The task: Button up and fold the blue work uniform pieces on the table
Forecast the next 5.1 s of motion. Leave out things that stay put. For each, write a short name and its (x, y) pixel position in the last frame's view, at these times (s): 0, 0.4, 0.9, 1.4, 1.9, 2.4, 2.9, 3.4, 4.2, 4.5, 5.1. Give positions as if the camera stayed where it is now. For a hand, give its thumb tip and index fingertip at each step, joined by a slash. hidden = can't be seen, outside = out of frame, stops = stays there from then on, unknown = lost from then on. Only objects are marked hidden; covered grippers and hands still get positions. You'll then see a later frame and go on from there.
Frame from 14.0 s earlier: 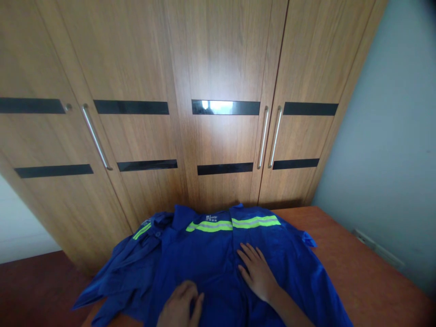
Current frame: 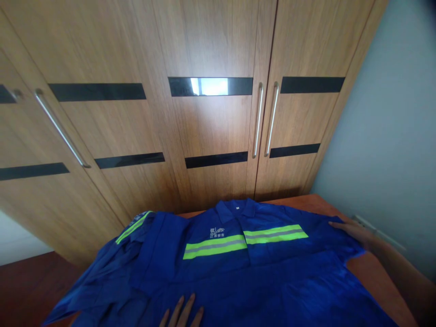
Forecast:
blue work shirt with reflective stripes: hidden (246, 279) (244, 280) (244, 282) (249, 280) (253, 281) (260, 282) (259, 279) (255, 276) stops

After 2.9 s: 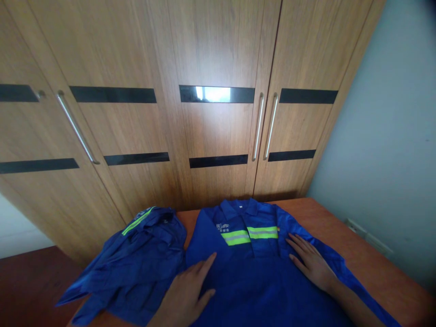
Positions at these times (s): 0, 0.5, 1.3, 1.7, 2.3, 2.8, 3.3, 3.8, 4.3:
blue work shirt with reflective stripes: (255, 272) (255, 272) (252, 271) (251, 270) (251, 269) (267, 279) (264, 307) (272, 302) (273, 298)
left hand: (207, 284)/(216, 254) (217, 282)/(219, 257) (198, 227)/(195, 228) (200, 223)/(197, 220) (198, 217)/(200, 215) (189, 262)/(194, 263) (178, 314)/(189, 323) outside/(254, 301) (299, 323)/(291, 277)

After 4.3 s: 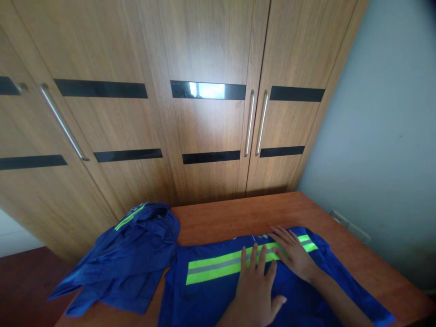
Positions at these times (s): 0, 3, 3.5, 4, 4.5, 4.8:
blue work shirt with reflective stripes: (262, 284) (224, 273) (212, 281) (212, 279) (221, 273) (224, 274)
left hand: (283, 301)/(277, 262) (205, 294)/(213, 270) unknown
right hand: (279, 250)/(272, 236) (251, 290)/(249, 256) (217, 319)/(216, 274) (220, 302)/(220, 270) (239, 271)/(240, 245) (241, 265)/(242, 242)

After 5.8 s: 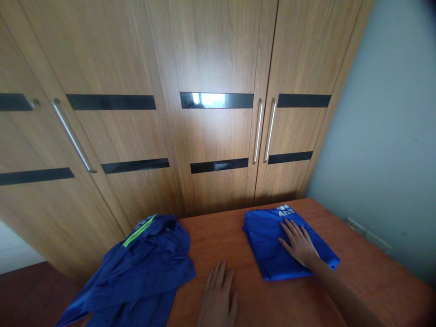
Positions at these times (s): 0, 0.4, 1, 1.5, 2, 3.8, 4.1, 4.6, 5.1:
crumpled blue work shirt with reflective stripe: (138, 273) (138, 273) (138, 273) (138, 279) (158, 275) (196, 283) stops
left hand: (229, 294)/(233, 271) (230, 294)/(234, 272) (229, 295)/(234, 273) (160, 252)/(156, 238) (168, 260)/(157, 243) (126, 271)/(133, 258) (199, 261)/(203, 247) (195, 251)/(198, 249) (186, 245)/(188, 241)
right hand: (281, 238)/(282, 224) (267, 253)/(272, 237) (270, 251)/(274, 236) (251, 275)/(247, 259) (254, 270)/(251, 255) (278, 264)/(274, 265) (260, 238)/(256, 221) (283, 265)/(276, 279) (275, 258)/(267, 249)

